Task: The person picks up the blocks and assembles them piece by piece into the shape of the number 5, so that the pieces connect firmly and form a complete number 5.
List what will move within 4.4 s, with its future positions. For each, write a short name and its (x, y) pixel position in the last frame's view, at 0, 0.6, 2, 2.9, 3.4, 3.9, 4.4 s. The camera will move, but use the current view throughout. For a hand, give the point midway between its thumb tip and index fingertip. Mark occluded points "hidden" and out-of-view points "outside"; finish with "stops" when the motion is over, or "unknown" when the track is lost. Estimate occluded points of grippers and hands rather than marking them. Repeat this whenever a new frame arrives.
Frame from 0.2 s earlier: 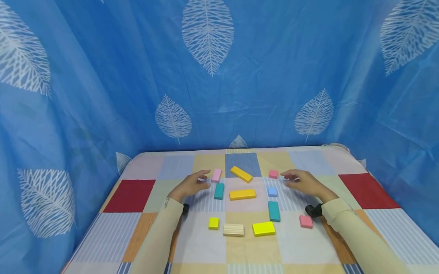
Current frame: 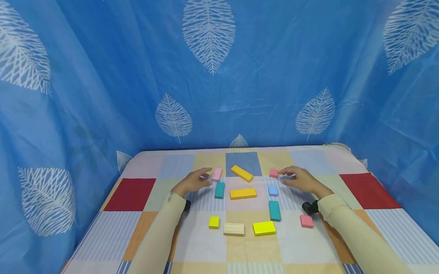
right hand: (282, 178) (271, 173) (250, 179) (252, 174) stops

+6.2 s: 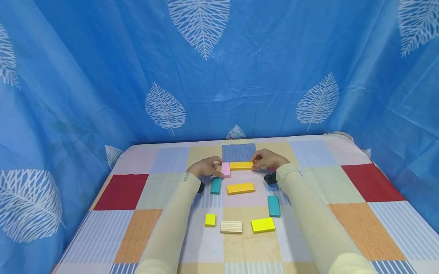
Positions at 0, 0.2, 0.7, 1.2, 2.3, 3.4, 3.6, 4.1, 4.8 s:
small pink square block: hidden hidden hidden (273, 168) (273, 166) (266, 165) (264, 165) (261, 165) (258, 165)
right hand: (254, 167) (253, 166) (252, 167) (256, 162) (279, 166) (271, 165) (269, 164) (266, 164) (263, 165)

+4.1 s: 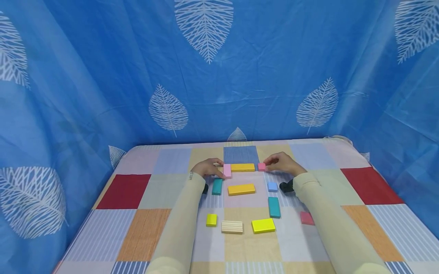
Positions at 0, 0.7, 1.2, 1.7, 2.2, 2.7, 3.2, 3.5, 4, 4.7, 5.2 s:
left hand: (226, 173) (226, 173) (226, 173) (226, 172) (224, 165) (226, 166) (219, 169) (217, 176) (216, 182) stops
right hand: (266, 166) (264, 166) (263, 166) (263, 166) (265, 163) (263, 165) (258, 170) (255, 173) (254, 181) (254, 188) (254, 189)

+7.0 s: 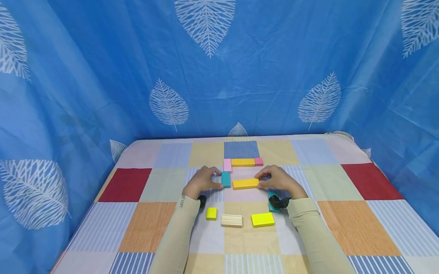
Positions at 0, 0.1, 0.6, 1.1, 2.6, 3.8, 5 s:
right hand: (258, 183) (259, 183) (258, 183) (258, 182) (259, 177) (278, 182) (272, 182)

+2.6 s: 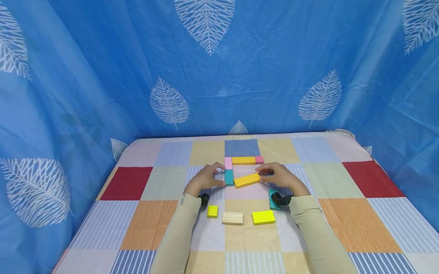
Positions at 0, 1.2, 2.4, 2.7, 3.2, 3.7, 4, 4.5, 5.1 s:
right hand: (260, 176) (278, 180) (273, 181) (271, 181) (270, 181) (270, 180) (273, 171) (271, 168) (272, 186)

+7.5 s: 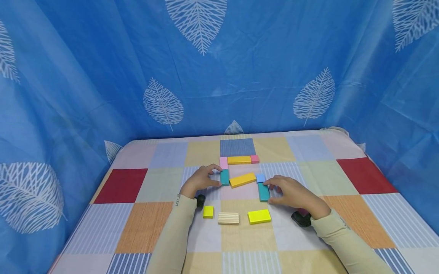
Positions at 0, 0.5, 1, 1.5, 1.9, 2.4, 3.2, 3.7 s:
yellow rectangular block: (259, 216) (259, 216) (259, 216) (259, 216) (259, 216) (259, 216) (259, 208) (259, 207)
right hand: (267, 195) (266, 195) (266, 194) (266, 196) (263, 207) (262, 218) (263, 211) (263, 209)

